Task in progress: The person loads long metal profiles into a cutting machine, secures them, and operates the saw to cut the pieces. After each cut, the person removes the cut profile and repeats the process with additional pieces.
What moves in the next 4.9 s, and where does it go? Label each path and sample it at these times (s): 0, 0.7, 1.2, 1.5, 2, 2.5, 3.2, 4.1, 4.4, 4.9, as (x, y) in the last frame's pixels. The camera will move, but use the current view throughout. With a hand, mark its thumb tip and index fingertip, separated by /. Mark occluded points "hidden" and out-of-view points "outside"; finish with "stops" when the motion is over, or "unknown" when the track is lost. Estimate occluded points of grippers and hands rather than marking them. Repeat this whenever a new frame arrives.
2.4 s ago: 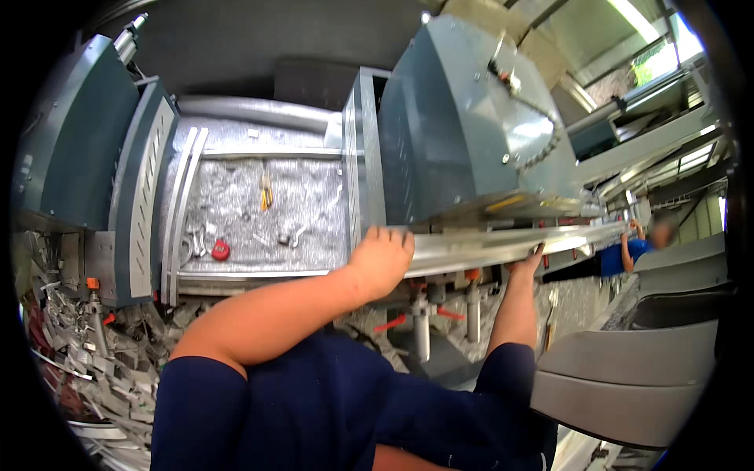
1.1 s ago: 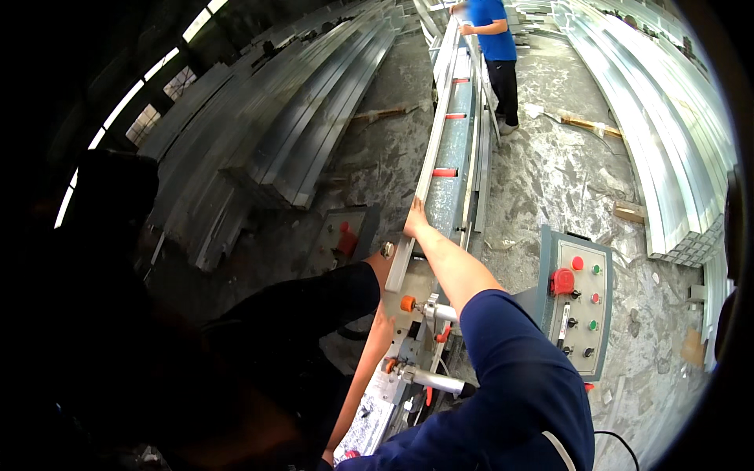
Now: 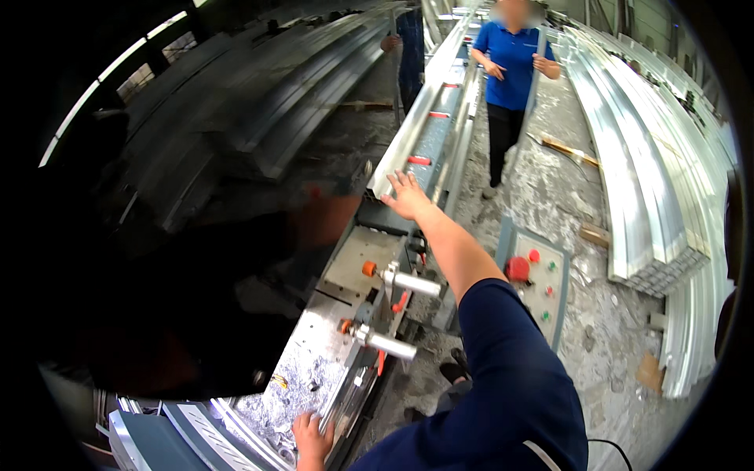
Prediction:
short square metal tube: (531, 104) (531, 104) (531, 104) (546, 186) (317, 434) outside (268, 390) (277, 403) stops
red tape measure: (517, 270) (517, 270) (517, 270) (517, 270) (517, 270) (517, 270) (517, 271) (382, 381) (364, 418) (349, 366)
left hand: (331, 425)/(321, 420) (367, 460)/(355, 460) (357, 456)/(349, 460) (367, 451)/(362, 456) (378, 441)/(357, 426) outside (241, 453)/(248, 444) (368, 409)/(362, 396) (363, 426)/(367, 426) outside
right hand: (384, 198)/(390, 175) (362, 192)/(372, 169) (564, 165)/(577, 169) (543, 153)/(544, 153) (420, 335)/(424, 331) (399, 393)/(395, 383) (516, 292)/(521, 272) (391, 373)/(368, 371) (371, 423)/(362, 419) (340, 380)/(345, 376)

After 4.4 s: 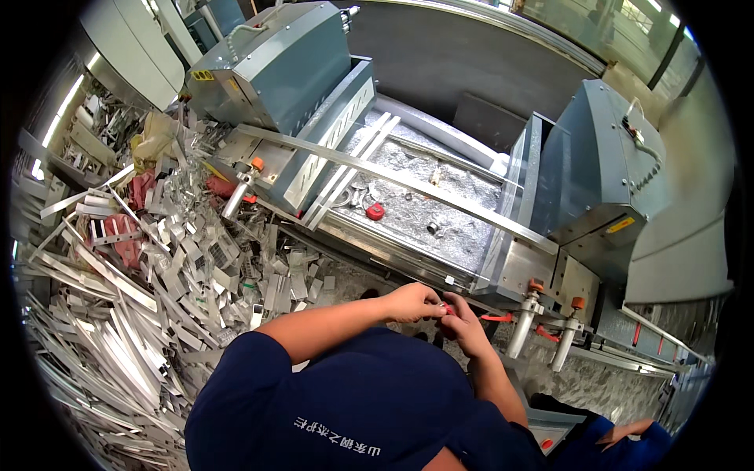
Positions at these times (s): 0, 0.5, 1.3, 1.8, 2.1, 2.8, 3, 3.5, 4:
short square metal tube: (401, 180) (401, 180) (392, 197) (407, 215) (406, 208) (410, 190) (401, 180) (417, 187) (417, 181)
red tape measure: (449, 311) (509, 296) (429, 229) (537, 260) (561, 279) hidden hidden hidden (580, 287)
left hand: (445, 312)/(437, 312) (228, 131)/(225, 128) (422, 187)/(408, 192) (406, 184)/(396, 186) (405, 195)/(394, 183) (449, 211)/(433, 197) (457, 211)/(442, 196) (473, 219)/(457, 200) (483, 213)/(460, 200)
right hand: (444, 318)/(440, 304) (493, 285)/(493, 289) (414, 220)/(420, 227) (524, 249)/(527, 252) (552, 267)/(555, 273) (578, 269)/(583, 267) (589, 265)/(597, 260) (586, 272)/(587, 272) (569, 270)/(572, 275)

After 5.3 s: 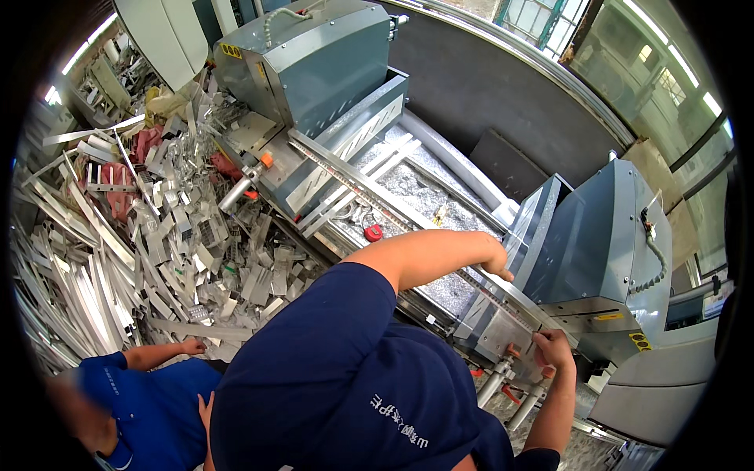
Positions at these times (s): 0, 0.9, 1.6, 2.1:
short square metal tube: (415, 219) (421, 223) (392, 206) hidden
left hand: (512, 281)/(490, 266) (487, 298)/(476, 275) (478, 283)/(484, 267) unknown
right hand: (536, 337)/(536, 342) (540, 326)/(542, 331) (557, 344)/(557, 354) (555, 331)/(556, 335)

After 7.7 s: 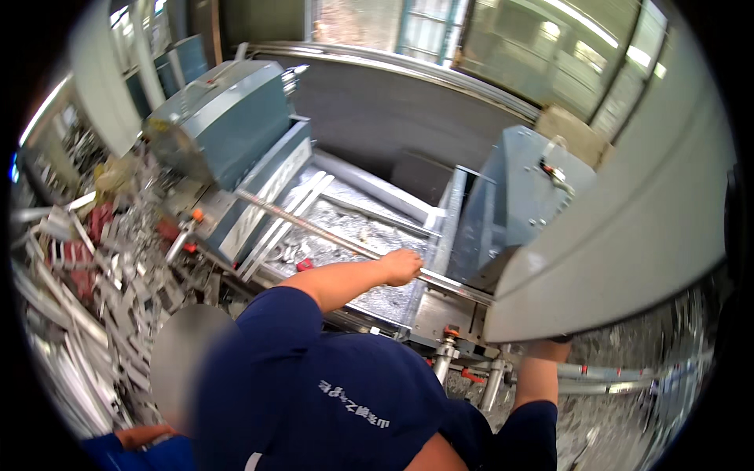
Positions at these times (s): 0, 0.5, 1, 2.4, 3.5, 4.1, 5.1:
short square metal tube: (359, 250) hidden hidden hidden hidden hidden (444, 277)
left hand: (420, 275)/(415, 270) (431, 272)/(429, 265) (429, 273)/(427, 265) (423, 279)/(424, 267) (429, 283)/(429, 270) stops

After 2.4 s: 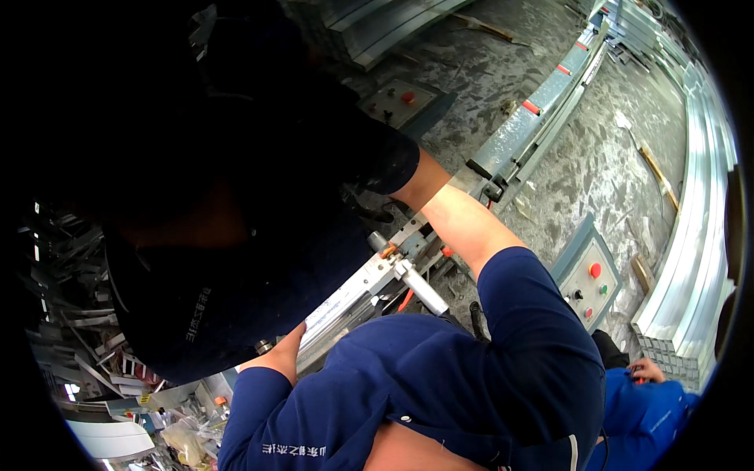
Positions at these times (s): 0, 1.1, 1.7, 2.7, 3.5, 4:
short square metal tube: hidden hidden hidden (347, 219) (330, 219) (328, 224)
red tape measure: hidden hidden hidden (354, 254) (352, 235) (350, 238)
right hand: (370, 161)/(378, 137) (388, 175)/(388, 173) (385, 170)/(385, 164) (347, 280)/(351, 248) (572, 332)/(576, 333) (559, 309)/(561, 320)

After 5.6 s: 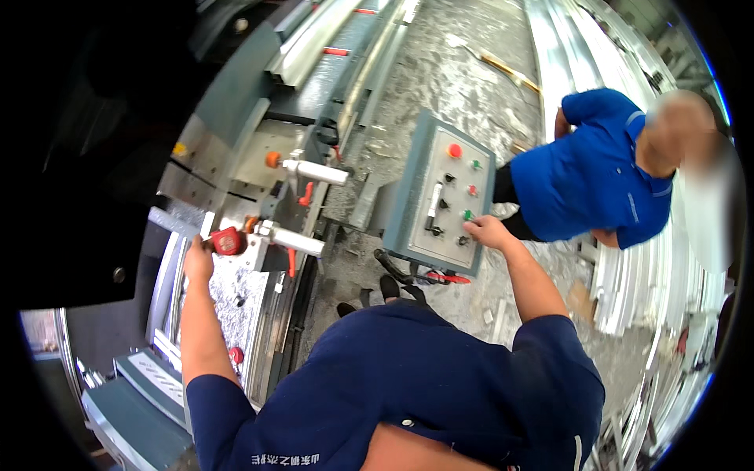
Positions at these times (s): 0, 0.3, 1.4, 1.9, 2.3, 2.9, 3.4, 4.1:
short square metal tube: (203, 235) (208, 225) (194, 325) (196, 327) (193, 323) (195, 323) (189, 389) (187, 377)
right hand: (465, 226)/(473, 235) (482, 190)/(489, 182) (475, 176)/(482, 163) (471, 176)/(478, 163) (474, 177)/(482, 162) (471, 178)/(482, 163) (465, 197)/(474, 197) (465, 249)/(475, 247)

